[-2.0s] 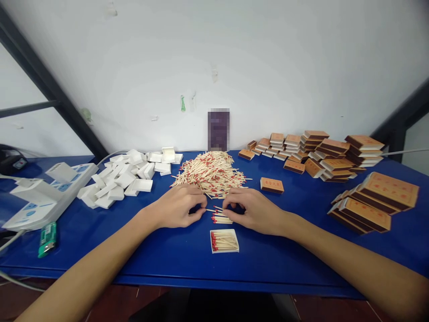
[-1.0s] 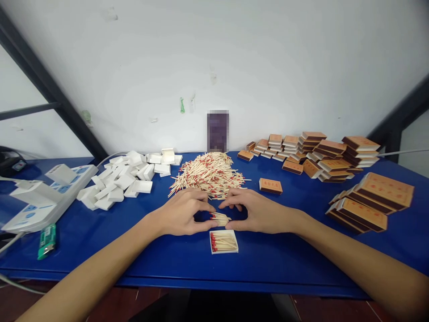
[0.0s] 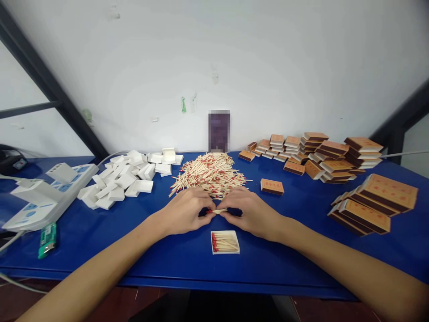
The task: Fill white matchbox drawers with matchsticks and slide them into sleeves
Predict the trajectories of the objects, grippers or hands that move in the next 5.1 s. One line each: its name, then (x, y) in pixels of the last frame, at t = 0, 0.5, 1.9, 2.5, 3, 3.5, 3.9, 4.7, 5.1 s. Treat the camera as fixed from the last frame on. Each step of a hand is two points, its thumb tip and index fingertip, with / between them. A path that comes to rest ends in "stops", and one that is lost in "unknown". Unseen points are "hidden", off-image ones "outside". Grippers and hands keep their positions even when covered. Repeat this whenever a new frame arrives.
small bunch of red-tipped matchsticks: (219, 211) (218, 211) (224, 239) (225, 239) (224, 240) (226, 240) hidden hidden hidden
left hand: (214, 213)/(214, 214) (214, 213)/(216, 214) (213, 251)/(214, 233) (211, 241)/(212, 231) (217, 239)/(213, 230) (221, 241)/(212, 231) (217, 251)/(215, 229) (210, 210)/(217, 201) (211, 211)/(218, 206)
right hand: (221, 213)/(216, 215) (223, 211)/(218, 216) (234, 245)/(233, 248) (239, 253)/(232, 251) (232, 250)/(236, 251) (231, 249)/(233, 244) (239, 203)/(235, 205) (237, 201)/(236, 200) (240, 200)/(235, 195)

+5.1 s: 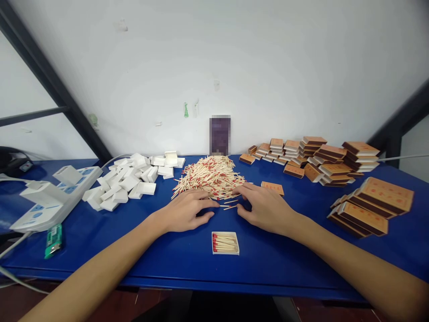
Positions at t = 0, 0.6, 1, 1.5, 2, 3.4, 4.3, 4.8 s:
few red-tipped matchsticks: (229, 206) (229, 206) (229, 206) (221, 214) (225, 217) (218, 216) stops
left hand: (213, 213)/(220, 208) (213, 214)/(220, 208) (214, 215)/(222, 209) (222, 218)/(222, 212) (217, 213)/(222, 214) (212, 222)/(223, 224) (212, 218)/(216, 219) (210, 220)/(213, 214)
right hand: (242, 203)/(236, 197) (242, 197)/(238, 200) (243, 200)/(241, 203) (230, 213)/(231, 218) (238, 224)/(236, 222) (231, 203)/(222, 202) (228, 208)/(225, 210) (226, 224)/(227, 219)

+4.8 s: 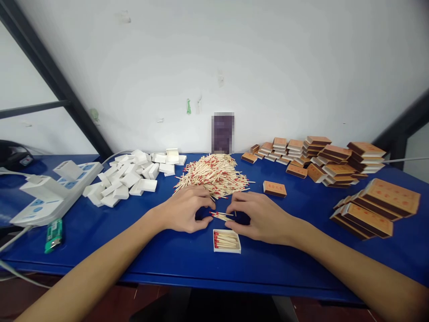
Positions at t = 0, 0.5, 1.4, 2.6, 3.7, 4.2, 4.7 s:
left hand: (211, 218)/(214, 212) (212, 214)/(214, 214) (217, 213)/(215, 214) (217, 213)/(221, 215) (218, 217)/(219, 217) (218, 218)/(223, 214) (221, 217)/(222, 212)
right hand: (227, 223)/(228, 217) (231, 212)/(229, 218) (228, 217)/(225, 217) (227, 213)/(222, 211) (228, 212)/(225, 214) (232, 214)/(231, 217) (232, 214)/(231, 217)

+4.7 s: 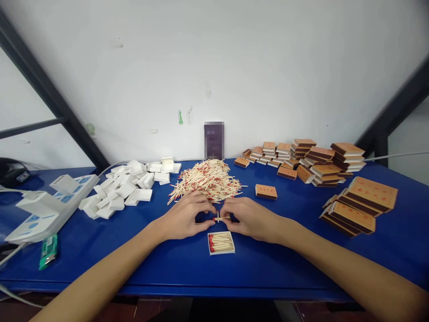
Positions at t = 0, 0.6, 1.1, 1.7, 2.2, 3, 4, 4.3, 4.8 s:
white matchbox drawer with matches: (221, 242) (221, 242) (221, 242) (221, 242) (221, 242) (222, 243) (216, 230) stops
orange matchbox sleeve: (266, 191) (266, 191) (266, 191) (266, 191) (266, 191) (264, 190) (239, 231) stops
few red-tipped matchsticks: (219, 218) (219, 214) (220, 217) (220, 227) (221, 219) (223, 238) hidden hidden hidden
left hand: (215, 223)/(217, 217) (213, 213)/(219, 213) (220, 233)/(219, 233) (211, 219)/(208, 219) (217, 219)/(217, 219) (213, 243)/(213, 244) (214, 239)/(214, 230) (214, 236)/(209, 235) (214, 243)/(212, 230)
right hand: (226, 219)/(225, 223) (226, 215)/(224, 219) (222, 212)/(223, 216) (226, 230)/(223, 230) (226, 214)/(229, 222) (252, 189)/(259, 182) (236, 244)/(229, 225) (232, 244)/(222, 223) (232, 247)/(220, 226)

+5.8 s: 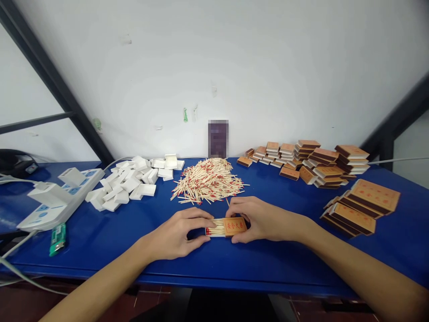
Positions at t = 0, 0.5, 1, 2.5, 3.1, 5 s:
orange matchbox sleeve: (235, 226) (227, 230) (220, 248) (356, 214) stops
empty white matchbox drawer: (147, 190) (147, 190) (147, 190) (147, 190) (195, 248) (207, 243)
orange matchbox sleeve: (245, 162) (245, 162) (245, 162) (245, 162) (244, 160) (267, 192)
left hand: (209, 238)/(218, 229) (213, 243)/(220, 229) (217, 269)/(215, 236) (159, 199)/(164, 188) (194, 251)/(196, 254) unknown
right hand: (233, 244)/(230, 225) (224, 247)/(219, 228) (222, 268)/(216, 247) (291, 232)/(280, 229) (244, 166)/(243, 161) (234, 206)/(226, 207)

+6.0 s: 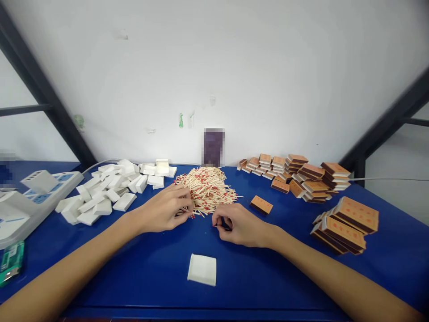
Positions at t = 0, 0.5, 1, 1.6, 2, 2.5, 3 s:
red-tipped matchstick: (217, 225) (219, 224) (219, 218) (214, 227) (213, 238) (213, 236) (216, 236)
red-tipped matchstick: (190, 213) (210, 218) (217, 238) (214, 241) stops
red-tipped matchstick: hidden hidden hidden (192, 214) (184, 215) (197, 225) (210, 226)
left hand: (193, 211)/(192, 213) (207, 219)/(212, 219) (215, 240)/(221, 243) (191, 213)/(194, 214) (178, 214)/(179, 218) (193, 225)/(192, 227) (204, 226)/(203, 228)
right hand: (223, 229)/(217, 229) (224, 226)/(223, 226) (222, 219)/(223, 223) (216, 228)/(211, 230) (213, 241)/(213, 241) (213, 236)/(216, 241) (218, 225)/(216, 231)

